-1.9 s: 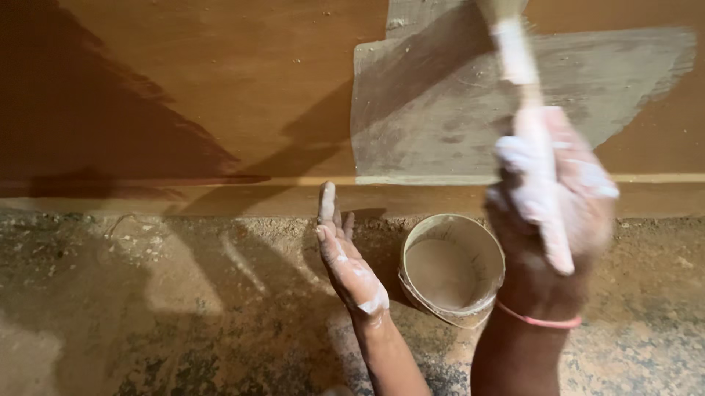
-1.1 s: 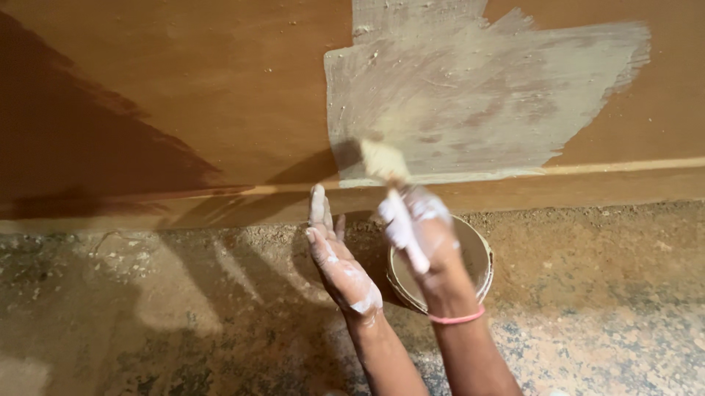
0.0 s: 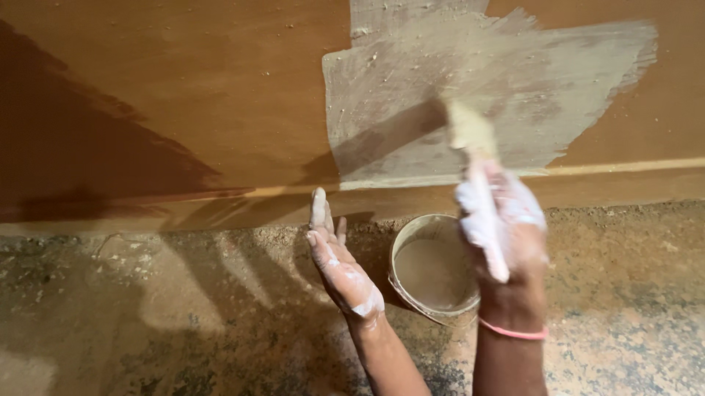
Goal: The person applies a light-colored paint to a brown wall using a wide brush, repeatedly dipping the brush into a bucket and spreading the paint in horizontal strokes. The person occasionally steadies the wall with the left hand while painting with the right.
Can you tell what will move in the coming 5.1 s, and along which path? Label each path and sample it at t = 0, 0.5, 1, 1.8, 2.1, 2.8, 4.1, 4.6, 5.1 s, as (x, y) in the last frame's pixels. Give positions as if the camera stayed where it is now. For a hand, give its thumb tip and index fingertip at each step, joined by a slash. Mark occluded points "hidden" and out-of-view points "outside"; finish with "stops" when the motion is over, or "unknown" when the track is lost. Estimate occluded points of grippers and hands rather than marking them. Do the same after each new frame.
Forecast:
wide paintbrush: (477, 160) (401, 209) (509, 158) (543, 174) (540, 174) (569, 168) (480, 196) (580, 125) (539, 110)
left hand: (307, 237)/(316, 192) (323, 232)/(331, 189) (368, 213)/(370, 176) (447, 201)/(442, 162) (487, 204)/(482, 164) (485, 204)/(483, 166) (448, 197)/(443, 156) (433, 201)/(428, 160) (425, 204)/(422, 162)
right hand: (507, 174)/(482, 168) (418, 217)/(405, 214) (531, 178)/(506, 183) (558, 183)/(546, 175) (565, 185)/(539, 187) (578, 189)/(571, 181) (495, 208)/(480, 206) (584, 153)/(579, 131) (565, 118)/(551, 133)

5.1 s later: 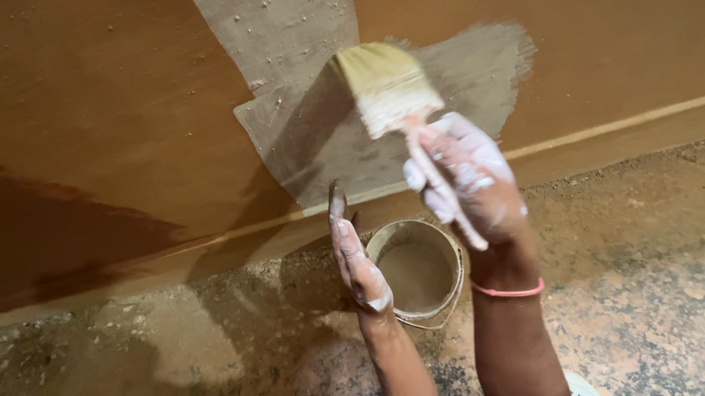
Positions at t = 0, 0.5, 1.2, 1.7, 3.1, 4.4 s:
wide paintbrush: (409, 124) (584, 89) (503, 95) (406, 145) (550, 133) (409, 259)
left hand: (337, 229)/(336, 185) (335, 231)/(334, 187) (330, 233)/(329, 190) (332, 235)/(330, 190) (314, 243)/(315, 202) (281, 253)/(279, 214)
right hand: (432, 128)/(427, 142) (589, 89)/(591, 111) (534, 125)/(513, 113) (420, 166)/(419, 163) (535, 161)/(543, 151) (414, 268)/(406, 250)

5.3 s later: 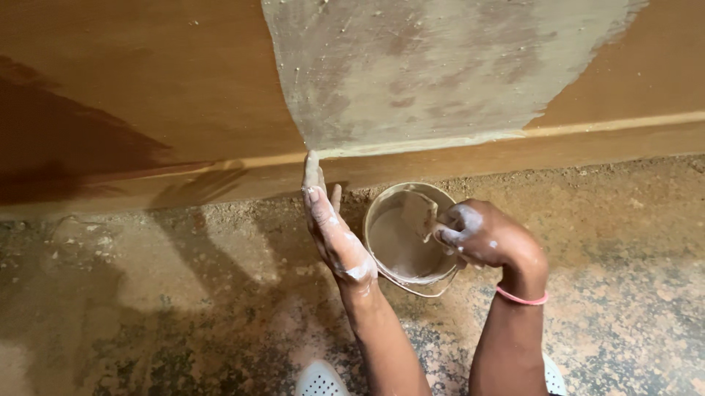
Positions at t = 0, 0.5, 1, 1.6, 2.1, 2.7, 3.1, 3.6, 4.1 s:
wide paintbrush: (434, 228) (416, 238) (414, 228) (458, 169) (586, 138) (589, 80) (525, 93) (652, 80) (554, 119)
left hand: (309, 193)/(309, 153) (309, 195)/(308, 154) (306, 196)/(307, 155) (311, 194)/(314, 157) (318, 196)/(321, 160) (319, 200)/(323, 162) stops
right hand: (434, 232)/(442, 239) (426, 246)/(420, 239) (427, 236)/(418, 228) (479, 210)/(477, 173) (575, 191)/(606, 151) (558, 116)/(587, 96) (507, 136)/(527, 109) (620, 114)/(643, 103) (539, 165)/(556, 135)

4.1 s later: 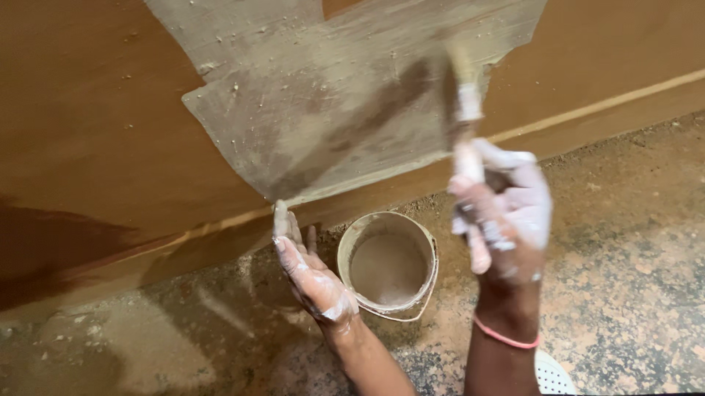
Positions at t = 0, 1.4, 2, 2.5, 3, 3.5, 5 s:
wide paintbrush: (465, 134) (427, 147) (465, 109) (466, 124) (452, 112) (507, 138) (388, 187)
right hand: (460, 178)/(471, 147) (420, 182)/(430, 160) (447, 149)/(464, 128) (457, 174)/(462, 154) (443, 154)/(453, 129) (494, 163)/(506, 147) (386, 218)/(396, 189)

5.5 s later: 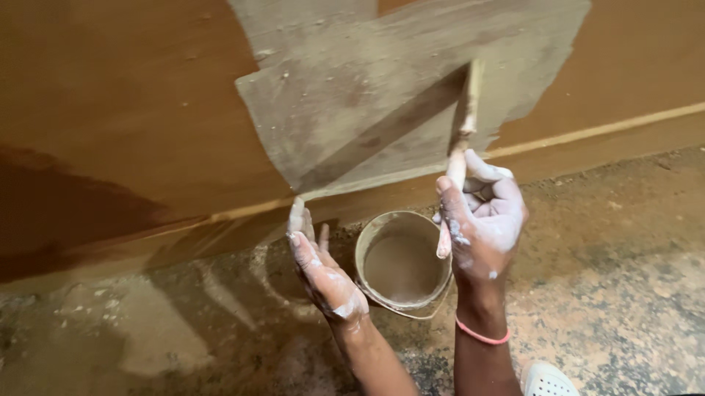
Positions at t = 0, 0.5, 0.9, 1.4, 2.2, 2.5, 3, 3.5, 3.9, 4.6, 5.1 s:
wide paintbrush: (463, 143) (261, 240) (325, 205) (316, 235) (292, 235) (304, 229) (304, 229) (311, 246) (322, 199) (283, 213) (196, 182)
left hand: (292, 236)/(295, 200) (199, 297)/(210, 258) (227, 288)/(240, 257) (195, 270)/(199, 232) (114, 253)/(116, 213) (63, 292)/(59, 239) (147, 253)/(117, 229) (86, 206)/(38, 202) (109, 86)/(14, 83) (134, 185)/(146, 147) (106, 184)/(130, 140)
right hand: (442, 181)/(462, 158) (281, 274)/(277, 237) (327, 235)/(337, 208) (337, 274)/(334, 234) (320, 282)/(310, 232) (326, 280)/(328, 231) (342, 277)/(320, 243) (332, 271)/(329, 249) (344, 230)/(332, 213) (290, 236)/(293, 216) (206, 191)/(213, 181)

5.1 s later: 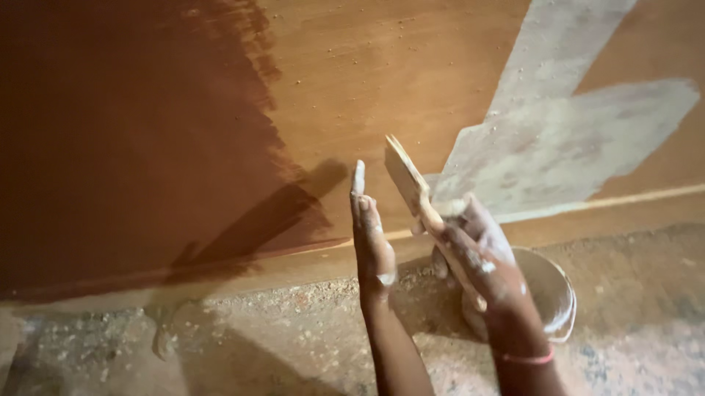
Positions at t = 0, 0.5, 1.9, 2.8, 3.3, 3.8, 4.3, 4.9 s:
wide paintbrush: (426, 209) (462, 207) (435, 215) (490, 203) (486, 194) (433, 205) (420, 198) (506, 178)
left hand: (362, 199)/(357, 165) (406, 174)/(371, 142) (366, 225)/(356, 204) (375, 147)/(353, 107) (363, 146)/(356, 105) (340, 139)/(323, 99) stops
right hand: (445, 218)/(434, 210) (467, 220)/(465, 211) (465, 223)/(451, 212) (487, 222)/(494, 215) (502, 212)/(494, 197) (457, 225)/(449, 206) (431, 216)/(424, 203) (498, 195)/(504, 193)

